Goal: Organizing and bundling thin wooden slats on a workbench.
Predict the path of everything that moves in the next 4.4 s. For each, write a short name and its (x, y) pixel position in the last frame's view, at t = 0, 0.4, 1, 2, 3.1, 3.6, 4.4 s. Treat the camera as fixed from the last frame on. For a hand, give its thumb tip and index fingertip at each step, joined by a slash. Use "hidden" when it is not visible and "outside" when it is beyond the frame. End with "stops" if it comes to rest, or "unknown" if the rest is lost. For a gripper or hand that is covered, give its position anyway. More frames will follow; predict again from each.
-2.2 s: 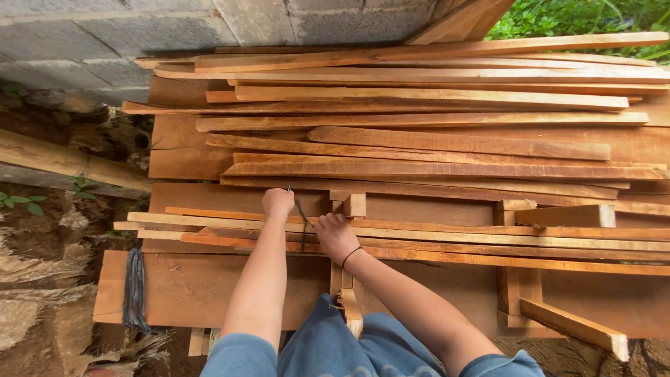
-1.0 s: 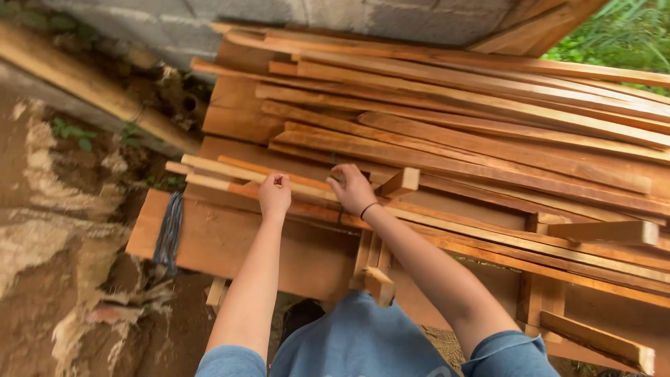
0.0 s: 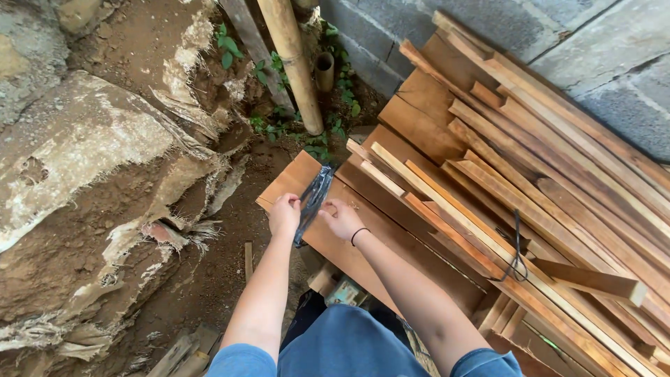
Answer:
black tie strip: hidden hidden hidden (324, 194) (449, 253) (480, 303) (584, 293)
left hand: (298, 203)/(297, 202) (298, 199)/(295, 200) (304, 205)/(300, 200) (319, 210)/(322, 212) (350, 218)/(355, 221) (481, 261)/(474, 251) (599, 255)/(597, 250)
right hand: (320, 214)/(323, 207) (314, 210)/(317, 199) (319, 202)/(325, 204) (328, 191)/(330, 198) (445, 263)/(446, 246) (481, 341)/(480, 318) (579, 305)/(564, 301)

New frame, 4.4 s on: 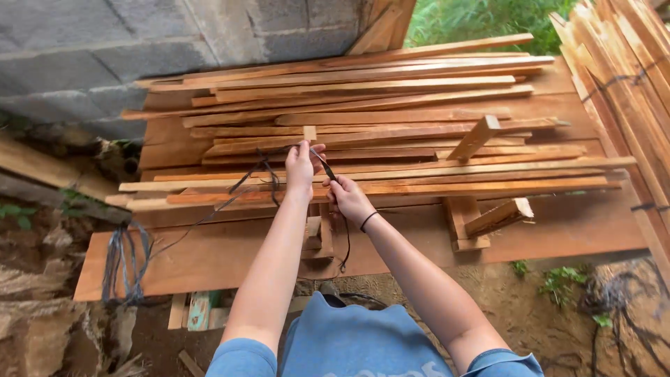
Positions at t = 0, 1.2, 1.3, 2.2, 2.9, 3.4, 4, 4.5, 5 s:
black tie strip: (328, 171) (378, 171) (382, 168) (387, 248) (393, 243) (386, 267) (403, 246) (406, 246) (403, 251)
left hand: (303, 143)/(308, 141) (223, 169)/(233, 161) (217, 167)/(227, 161) (369, 223)/(378, 225) (400, 217)/(400, 229) (406, 181)/(392, 192) (413, 188)/(404, 198) (416, 191)/(403, 202) (407, 204)/(403, 212)
right hand: (333, 180)/(325, 185) (385, 174)/(377, 180) (388, 171)/(380, 177) (396, 234)/(393, 237) (400, 245)/(399, 250) (396, 242)/(393, 242) (408, 229)/(404, 231) (441, 250)/(437, 251) (452, 260)/(447, 260)

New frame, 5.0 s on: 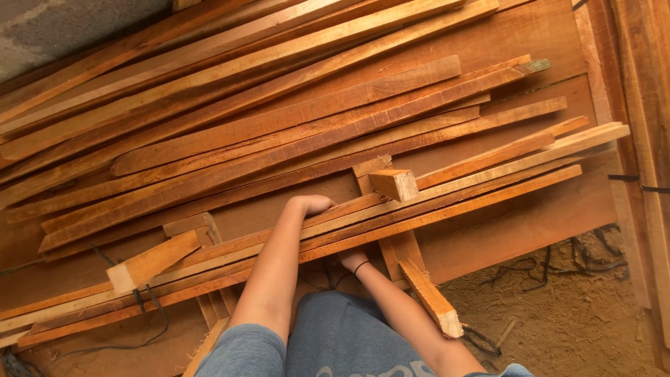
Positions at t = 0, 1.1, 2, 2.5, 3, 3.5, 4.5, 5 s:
black tie strip: (335, 278) (331, 191) (321, 200) (319, 184) (331, 201) (325, 191) (326, 201) (344, 185)
left hand: (336, 210)/(335, 214) (328, 167)/(326, 166) (320, 152)/(328, 171) (302, 158)/(309, 178) (325, 175)/(332, 186) (315, 162)/(321, 178) (307, 197)/(310, 193) (338, 184)/(343, 187)
right hand: (390, 281)/(387, 274) (345, 247)/(346, 243) (351, 270)/(350, 278) (343, 198)/(327, 183) (321, 169)/(310, 162) (332, 205)/(333, 201) (334, 197)/(337, 212) (339, 193)/(342, 208)

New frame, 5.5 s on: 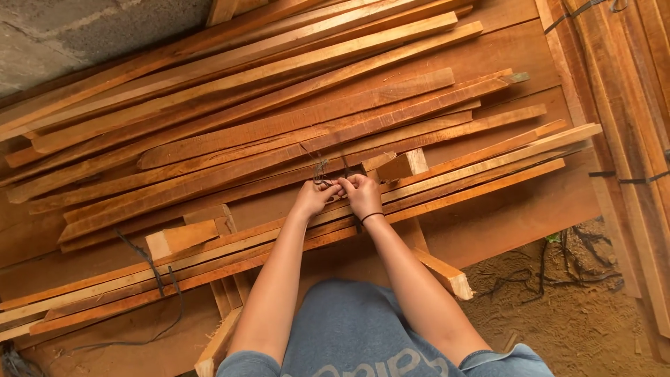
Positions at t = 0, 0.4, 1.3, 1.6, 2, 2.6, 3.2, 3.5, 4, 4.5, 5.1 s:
black tie strip: (331, 181) (334, 185) (337, 187) (347, 180) (337, 203) (346, 202) (341, 210) (338, 189) (333, 189) (340, 186) (341, 186)
left hand: (342, 188)/(341, 185) (340, 188)/(339, 186) (337, 187)/(337, 186) (320, 161)/(323, 178) (316, 163)/(322, 168) (343, 180)/(347, 194) (341, 188)/(340, 189) (329, 181)/(333, 187) (325, 160)/(332, 172) (306, 168)/(298, 151) (332, 197)/(335, 194)
right hand: (339, 181)/(341, 189) (343, 193)/(341, 183) (345, 188)/(338, 185) (348, 179)/(340, 192) (346, 221)/(349, 228) (353, 209)/(351, 223) (351, 223)/(348, 228) (340, 199)/(335, 200) (336, 200)/(337, 196) (342, 195)/(340, 198) (342, 196)/(337, 198)

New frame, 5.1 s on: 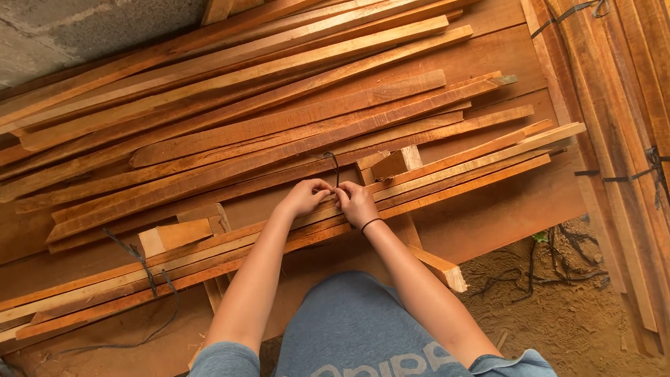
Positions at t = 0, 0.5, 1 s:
right hand: (338, 192)/(333, 194) (339, 190)/(335, 191) (338, 191)/(347, 186)

